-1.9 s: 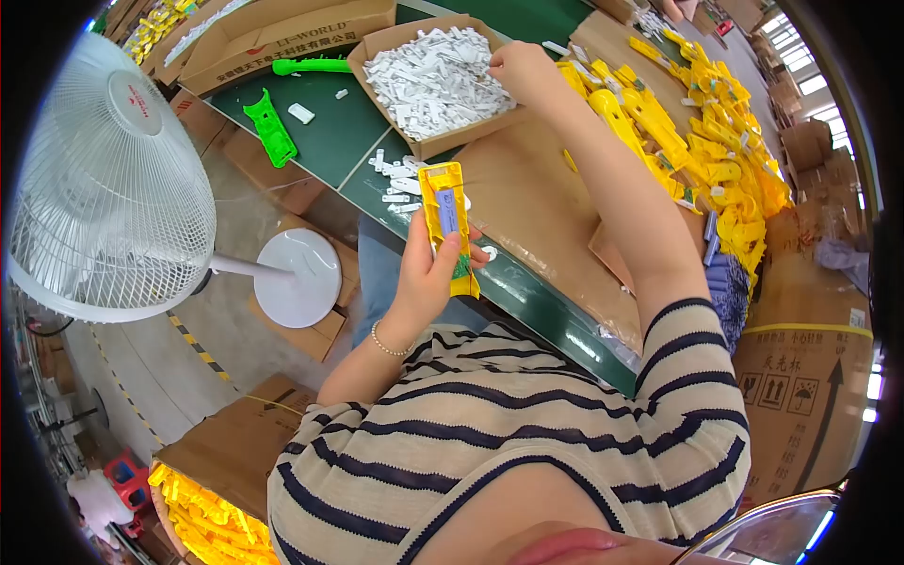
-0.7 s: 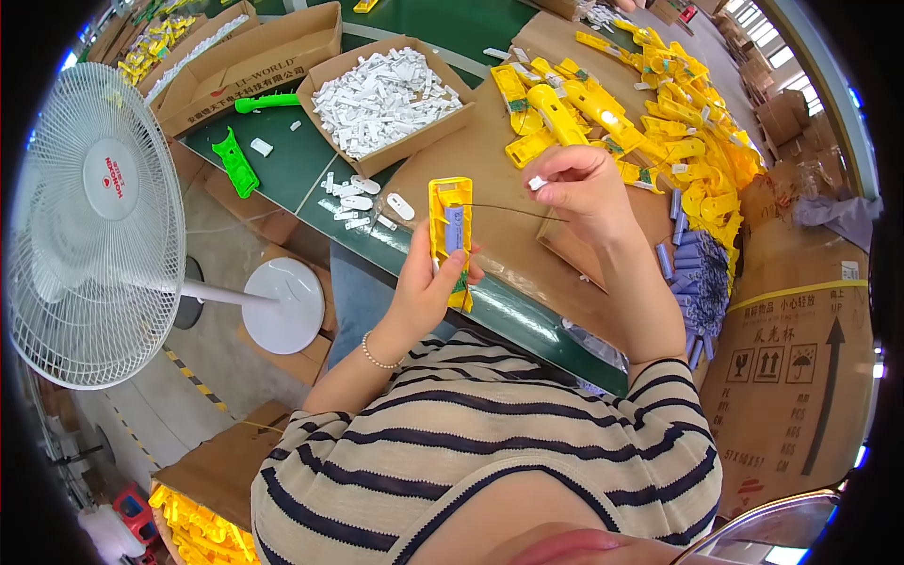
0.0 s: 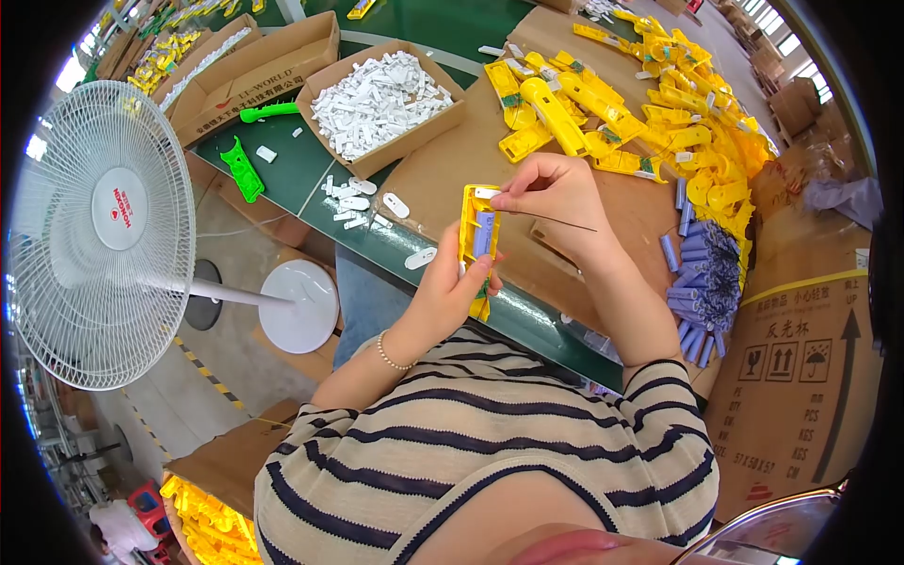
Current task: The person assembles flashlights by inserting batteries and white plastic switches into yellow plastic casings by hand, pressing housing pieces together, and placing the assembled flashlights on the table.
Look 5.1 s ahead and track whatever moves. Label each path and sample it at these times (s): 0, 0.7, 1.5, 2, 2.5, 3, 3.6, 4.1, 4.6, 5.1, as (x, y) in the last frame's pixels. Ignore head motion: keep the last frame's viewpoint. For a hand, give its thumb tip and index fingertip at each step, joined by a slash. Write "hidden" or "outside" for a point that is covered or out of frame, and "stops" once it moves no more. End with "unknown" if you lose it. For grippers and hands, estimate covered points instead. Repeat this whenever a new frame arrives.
yellow flashlight casing: (480, 247) (480, 256) (460, 15) (442, 13) stops
dark-framed eyeglasses: (770, 531) (770, 531) (770, 531) (770, 531) (746, 414) (377, 224) (440, 266) (279, 163) (302, 149) (302, 149)
left hand: (484, 258)/(483, 227) (479, 260)/(479, 225) (394, 220)/(361, 185) (389, 212)/(356, 179) (387, 216)/(355, 184) (358, 276)/(346, 211) (396, 286)/(406, 269) (268, 181)/(265, 176) (307, 171)/(305, 158) (481, 257)/(491, 241)
right hand: (496, 203)/(510, 196) (489, 202)/(480, 197) (468, 31)/(467, 35) (529, 196)/(465, 89) (525, 233)/(520, 98) (393, 250)/(376, 183) (466, 306)/(419, 229) (535, 252)/(528, 192) (683, 229)/(692, 207) (589, 154)/(590, 128)

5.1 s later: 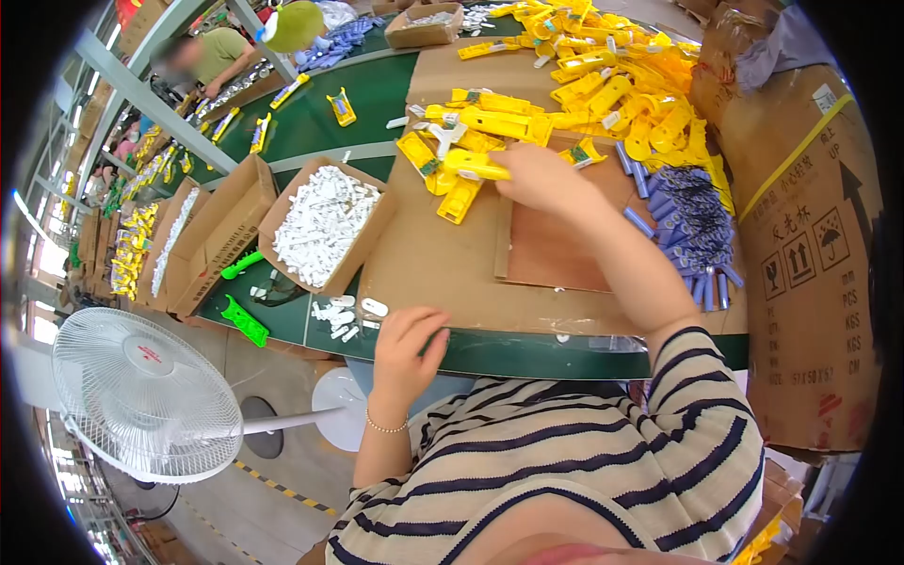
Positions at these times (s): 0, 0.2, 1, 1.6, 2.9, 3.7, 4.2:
yellow flashlight casing: (477, 165) (504, 201) (375, 225) (464, 292) (508, 302) (495, 298) (489, 290)
left hand: (442, 332)/(441, 317) (431, 293)/(412, 253) (375, 244)/(386, 214) (446, 294)/(473, 276) (502, 323)/(505, 293) (502, 326)/(487, 282) (493, 316)/(480, 283)
right hand: (505, 185)/(497, 158) (530, 213)/(516, 193) (477, 357)/(463, 339) (536, 301)/(518, 302) (515, 301)/(505, 263) (500, 306)/(495, 270) (497, 313)/(501, 311)

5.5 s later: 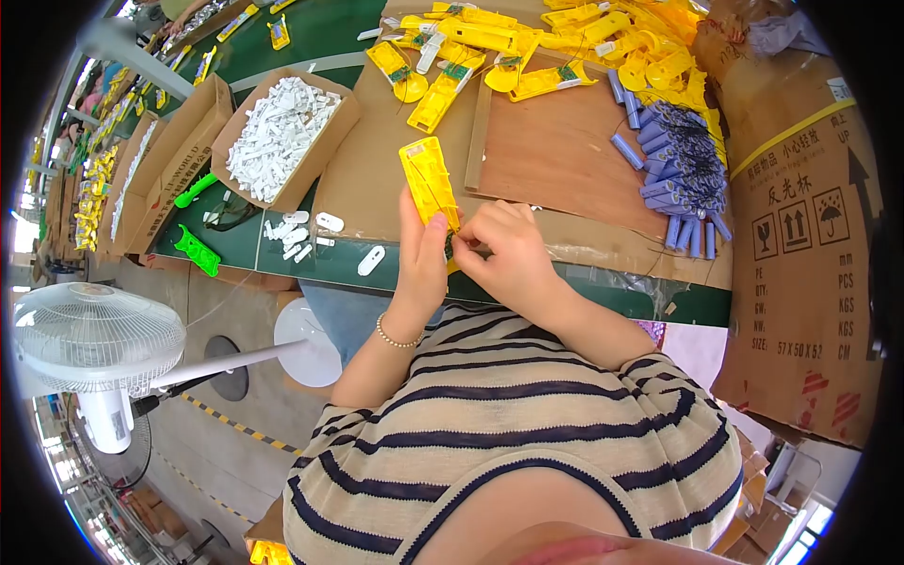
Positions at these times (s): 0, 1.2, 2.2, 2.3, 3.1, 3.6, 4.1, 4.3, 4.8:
yellow flashlight casing: (431, 195) (448, 200) (366, 246) (328, 264) (279, 272) (295, 261) (305, 257) (324, 252) (362, 248)
purple cylindrical battery: hidden (469, 211) (360, 239) (316, 253) (268, 265) (284, 253) (293, 249) (314, 243) (354, 234)
small white plastic switch: hidden hidden hidden hidden hidden (287, 125) (295, 121) (315, 194) (345, 195)
left hand: (438, 215)/(431, 178) (465, 243)/(442, 181) (384, 257)/(374, 220) (333, 269)/(331, 238) (288, 274)/(285, 254) (304, 260)/(299, 241) (316, 258)/(310, 235) (340, 254)/(330, 229) (381, 249)/(372, 223)
right hand: (458, 245)/(470, 245) (468, 220)/(474, 212) (370, 237)/(368, 227) (329, 189)/(327, 176) (281, 148)/(279, 140) (285, 121)/(272, 110) (303, 131)/(286, 130) (330, 187)/(317, 183) (356, 193)/(356, 182)

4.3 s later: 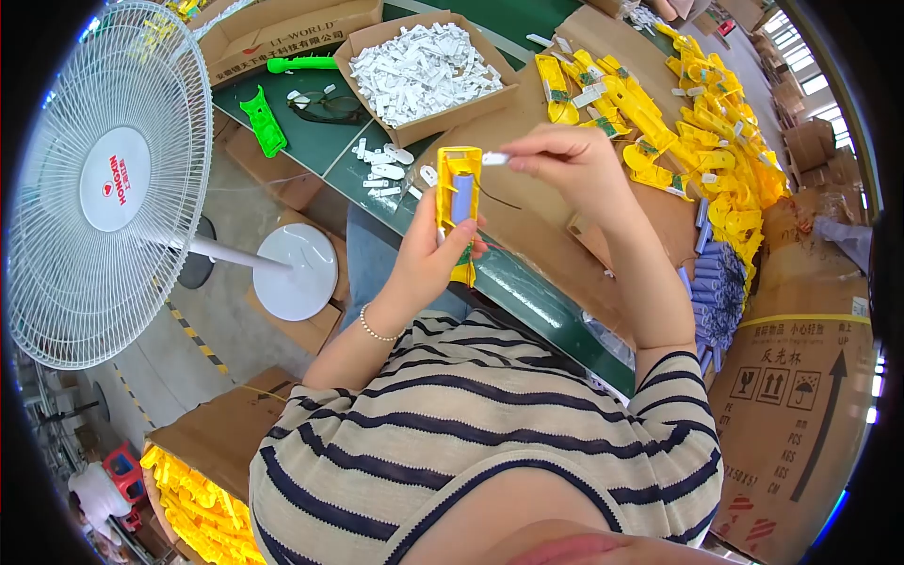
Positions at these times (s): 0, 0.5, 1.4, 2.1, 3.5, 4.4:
yellow flashlight casing: (458, 212) (498, 231) outside outside stops
purple cylindrical battery: (462, 199) (505, 216) outside outside outside hidden
yellow flashlight casing: (555, 89) (555, 89) (555, 89) (553, 83) (554, 129) (505, 162)
left hand: (470, 223)/(464, 193) (505, 241)/(504, 213) (427, 211)/(417, 179) (430, 207)/(427, 177) (580, 134)/(590, 116) (518, 157)/(520, 127)
right hand: (516, 163)/(506, 151) (516, 180)/(517, 170) (529, 24)/(533, 25) (558, 119)/(562, 92) (618, 225)/(607, 206) (607, 296)/(619, 275)

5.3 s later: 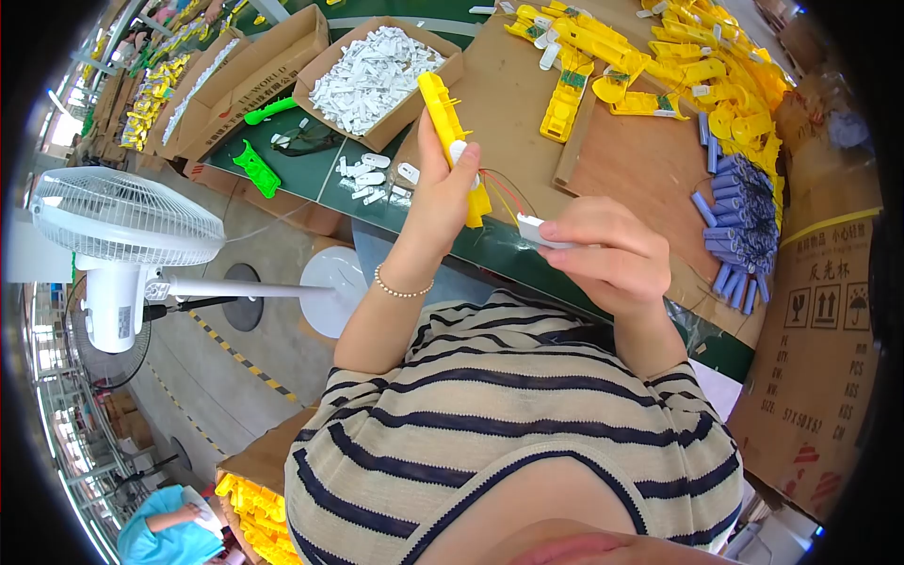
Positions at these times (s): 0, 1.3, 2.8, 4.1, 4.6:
yellow flashlight casing: (453, 148) (508, 187) (553, 232) (519, 179) (504, 180)
left hand: (472, 142)/(439, 102) (499, 198)/(509, 166) (524, 256)/(547, 217) (515, 206)/(515, 167) (510, 206)/(508, 165)
right hand: (550, 269)/(549, 254) (576, 175)/(568, 152) (570, 235)/(586, 154) (534, 211)/(536, 199) (527, 216)/(536, 210)

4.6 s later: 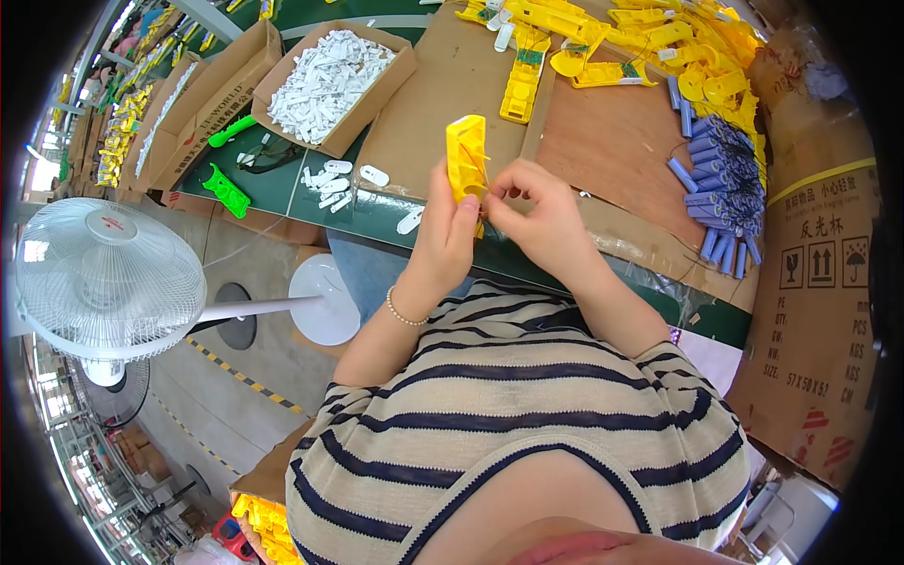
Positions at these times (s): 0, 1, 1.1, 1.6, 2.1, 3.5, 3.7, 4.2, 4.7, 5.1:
yellow flashlight casing: (468, 169) (483, 183) (491, 181) (495, 182) (469, 177) (337, 204) (358, 196) (424, 190) (438, 186) (444, 194)
purple cylindrical battery: (681, 175) (654, 149) (607, 167) (514, 181) (475, 170) (297, 194) (317, 184) (395, 174) (422, 174) (426, 182)
small white plastic switch: hidden hidden hidden hidden hidden (354, 57) (385, 75) (438, 116) (419, 133) (424, 137)
left hand: (469, 197)/(463, 155) (492, 201)/(492, 164) (499, 203)/(499, 168) (510, 216)/(502, 167) (479, 209)/(474, 161) (344, 207)/(339, 182) (365, 200)/(359, 171) (435, 196)/(424, 164) (455, 196)/(430, 162) (465, 215)/(445, 172)
right hand: (488, 205)/(497, 198) (647, 163)/(652, 152) (594, 177)/(600, 159) (502, 196)/(513, 188) (474, 179)/(481, 171) (357, 62)/(342, 58) (385, 87)/(374, 79) (450, 106)/(442, 95) (432, 130)/(432, 125) (439, 128)/(437, 115)

